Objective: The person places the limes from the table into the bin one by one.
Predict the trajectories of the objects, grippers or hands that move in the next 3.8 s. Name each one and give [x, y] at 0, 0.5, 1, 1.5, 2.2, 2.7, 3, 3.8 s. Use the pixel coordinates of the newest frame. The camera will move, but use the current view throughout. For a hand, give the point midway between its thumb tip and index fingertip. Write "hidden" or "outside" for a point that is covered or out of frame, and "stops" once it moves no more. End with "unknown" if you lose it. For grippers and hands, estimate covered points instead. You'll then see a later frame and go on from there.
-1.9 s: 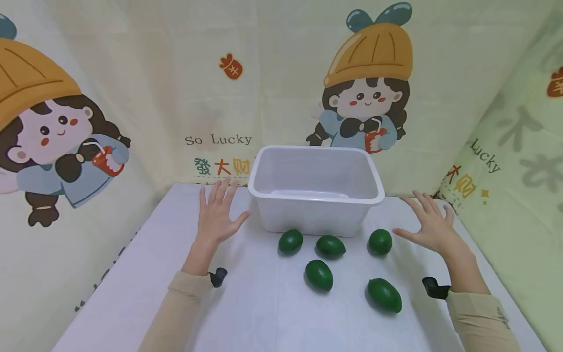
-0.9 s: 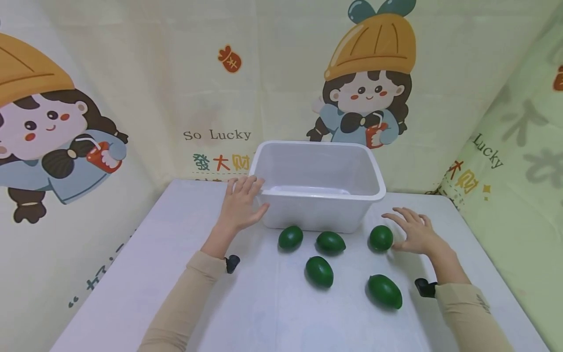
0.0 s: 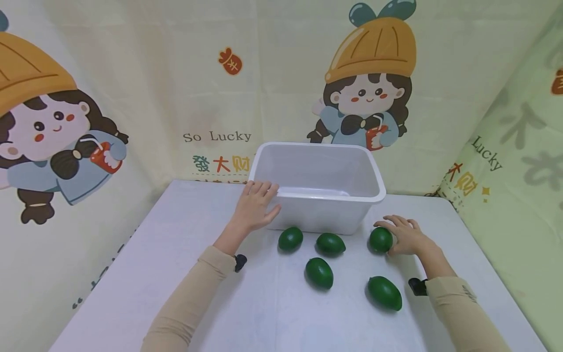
green lime: [381, 241] [380, 240] [380, 240] [379, 239] [384, 231] [386, 226] [390, 224] [390, 215]
right hand: [385, 241] [385, 241] [384, 242] [383, 241] [389, 233] [392, 230] [395, 227] [396, 219]

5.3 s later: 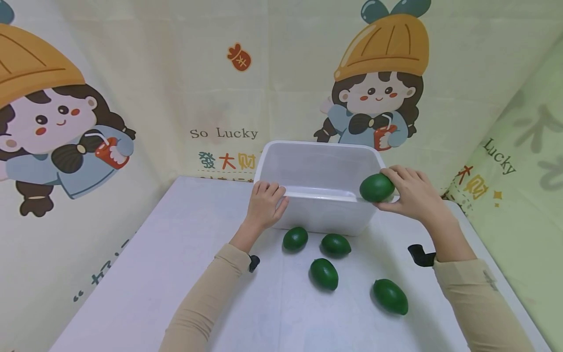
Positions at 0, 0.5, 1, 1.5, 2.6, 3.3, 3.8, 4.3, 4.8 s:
green lime: [376, 188] [371, 180] [365, 176] [360, 176] hidden [296, 195] stops
right hand: [381, 190] [376, 182] [370, 178] [363, 176] [361, 177] [369, 177] [378, 184] [386, 195] [394, 209]

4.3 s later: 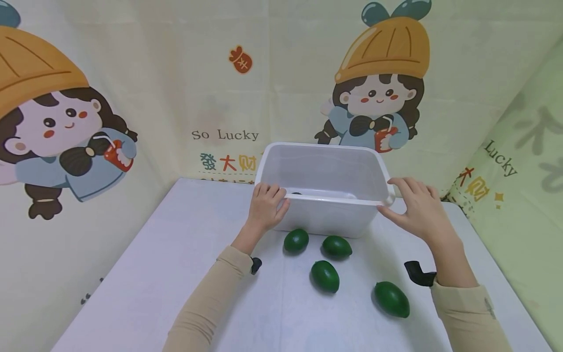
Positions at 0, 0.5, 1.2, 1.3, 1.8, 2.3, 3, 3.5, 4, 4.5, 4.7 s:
right hand: [387, 196] [394, 210] [398, 237] [399, 240] [405, 258] [404, 275] [398, 289] [394, 298] [392, 303] stops

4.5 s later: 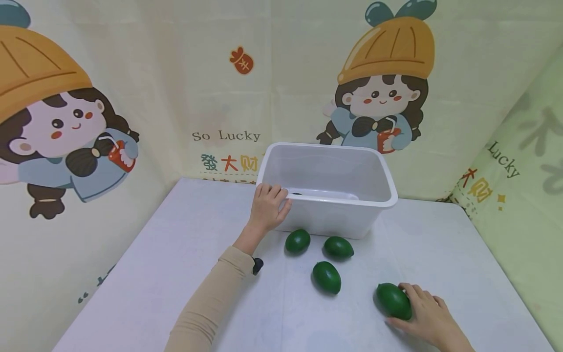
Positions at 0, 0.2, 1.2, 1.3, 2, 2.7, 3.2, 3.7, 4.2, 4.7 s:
green lime: [393, 301] [394, 301] [393, 299] [393, 298] [397, 287] [401, 267] [402, 250] [400, 237] [398, 224] [396, 212]
right hand: [395, 307] [396, 308] [393, 306] [393, 305] [398, 293] [403, 274] [404, 258] [403, 243] [402, 230] [398, 217]

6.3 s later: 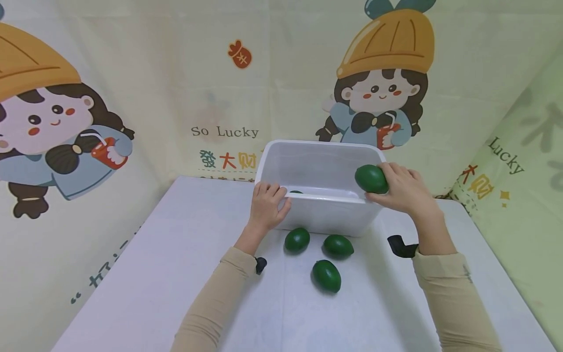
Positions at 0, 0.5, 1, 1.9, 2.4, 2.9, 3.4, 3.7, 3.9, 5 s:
right hand: [374, 181] [368, 179] [364, 179] [365, 183] [368, 188] [371, 202] [371, 217] [369, 227] [367, 231] [351, 243]

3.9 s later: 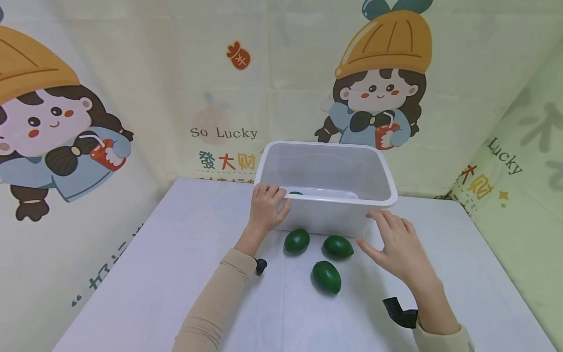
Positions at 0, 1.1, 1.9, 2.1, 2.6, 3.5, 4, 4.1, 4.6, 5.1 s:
right hand: [366, 231] [351, 244] [341, 249] stops

